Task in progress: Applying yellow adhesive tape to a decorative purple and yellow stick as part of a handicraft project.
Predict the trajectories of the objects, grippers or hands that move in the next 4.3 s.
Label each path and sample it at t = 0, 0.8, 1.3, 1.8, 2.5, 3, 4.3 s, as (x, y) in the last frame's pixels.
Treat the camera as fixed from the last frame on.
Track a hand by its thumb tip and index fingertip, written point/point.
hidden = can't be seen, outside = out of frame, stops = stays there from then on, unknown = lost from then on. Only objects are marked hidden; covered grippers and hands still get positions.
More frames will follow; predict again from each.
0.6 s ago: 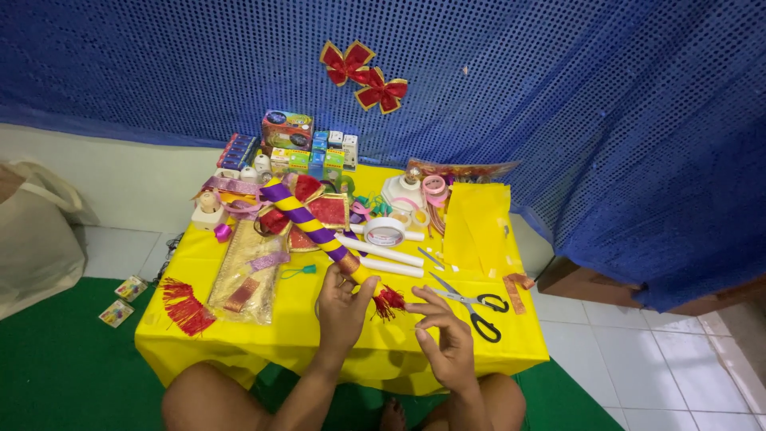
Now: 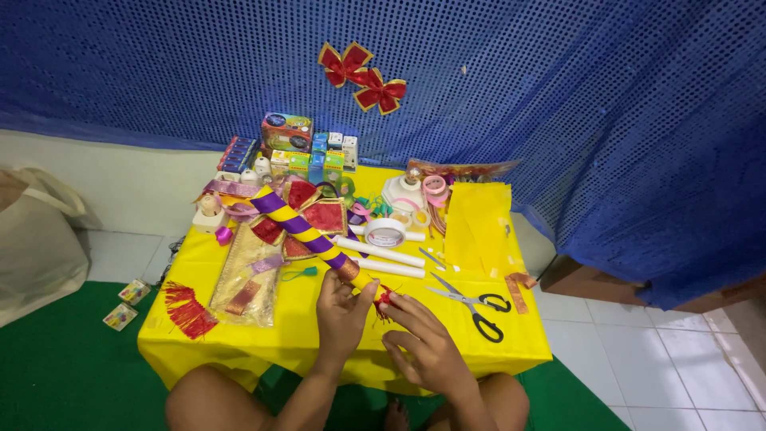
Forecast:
purple and yellow striped stick with red tassel: (318, 244) (324, 245) (328, 241) (340, 236) (354, 236) (353, 232) (367, 242)
left hand: (376, 285)/(361, 268) (382, 287)/(366, 275) (382, 285)/(366, 271) (385, 281)/(373, 270) (384, 287)/(372, 259) (383, 290)/(367, 257) (393, 311)/(385, 269)
right hand: (382, 344)/(385, 339) (383, 347)/(385, 343) (384, 344)/(386, 339) (387, 333)/(387, 330) (387, 324)/(384, 317) (386, 330)/(385, 327) (410, 313)/(409, 313)

